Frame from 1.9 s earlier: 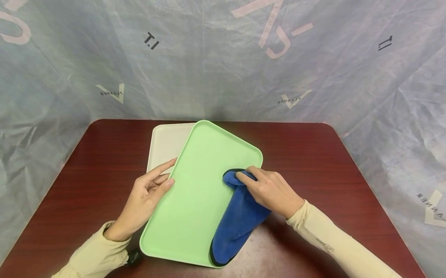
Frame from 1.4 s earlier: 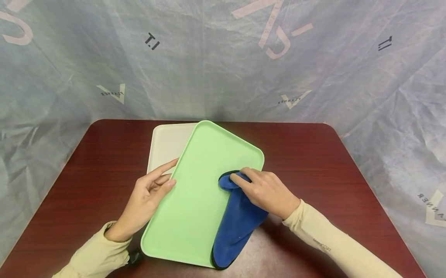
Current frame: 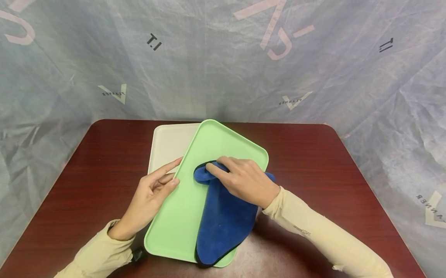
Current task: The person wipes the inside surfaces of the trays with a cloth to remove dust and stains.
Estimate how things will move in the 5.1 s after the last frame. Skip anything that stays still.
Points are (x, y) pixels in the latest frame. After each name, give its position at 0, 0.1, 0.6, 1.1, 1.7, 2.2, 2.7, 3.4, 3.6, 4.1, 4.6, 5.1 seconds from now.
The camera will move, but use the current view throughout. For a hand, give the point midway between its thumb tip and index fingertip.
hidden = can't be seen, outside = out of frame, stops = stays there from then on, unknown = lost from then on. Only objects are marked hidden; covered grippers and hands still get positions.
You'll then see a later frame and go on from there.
blue cloth with black trim: (228, 211) (227, 210) (224, 207) (220, 204) (220, 209) (222, 214) (228, 221) (234, 224) (236, 223) (238, 225) (240, 227) (241, 229)
right hand: (214, 169) (213, 168) (209, 162) (203, 158) (202, 163) (204, 171) (210, 181) (225, 186) (227, 187) (234, 189) (235, 193) (234, 195)

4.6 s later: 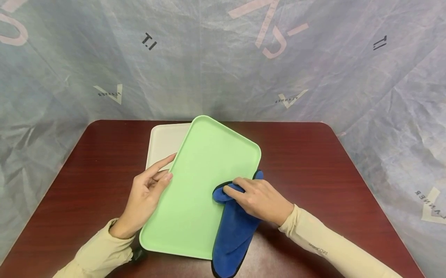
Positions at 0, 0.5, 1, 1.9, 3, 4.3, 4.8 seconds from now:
blue cloth with black trim: (236, 225) (237, 227) (237, 229) (236, 230) (232, 229) (214, 221) (207, 217)
right hand: (231, 191) (230, 193) (229, 196) (227, 198) (219, 196) (199, 183) (189, 179)

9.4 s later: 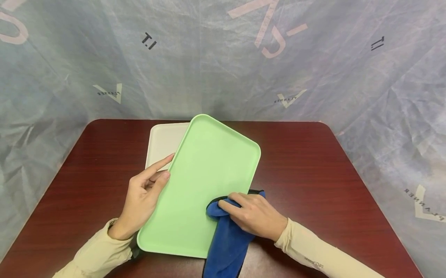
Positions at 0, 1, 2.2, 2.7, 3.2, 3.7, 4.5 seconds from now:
blue cloth with black trim: (231, 235) (231, 235) (229, 238) (226, 237) (221, 235) (215, 233) (203, 230)
right hand: (225, 207) (227, 209) (218, 217) (211, 215) (204, 211) (196, 205) (180, 198)

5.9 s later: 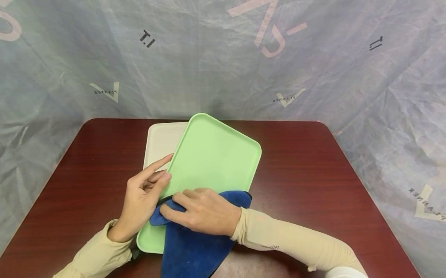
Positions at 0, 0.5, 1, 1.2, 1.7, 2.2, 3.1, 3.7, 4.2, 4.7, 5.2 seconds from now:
blue cloth with black trim: (198, 235) (199, 240) (205, 241) (209, 241) (217, 240) (224, 239) (232, 239) (230, 244) (229, 245) (225, 246) (218, 244)
right hand: (169, 209) (169, 220) (181, 221) (188, 221) (204, 217) (218, 214) (228, 215) (224, 223) (221, 224) (210, 225) (198, 221)

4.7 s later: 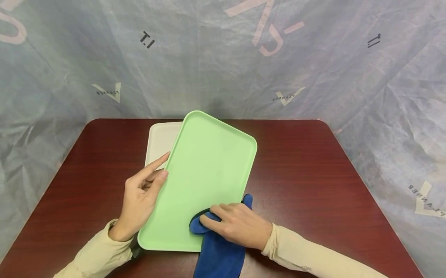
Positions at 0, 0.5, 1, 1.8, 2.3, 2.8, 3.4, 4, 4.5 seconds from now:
blue cloth with black trim: (222, 240) (216, 238) (204, 235) (195, 231) (194, 234) (198, 239) (215, 239) (228, 239) (228, 240)
right hand: (209, 220) (196, 216) (182, 208) (170, 202) (166, 210) (174, 221) (208, 217) (227, 211) (225, 215)

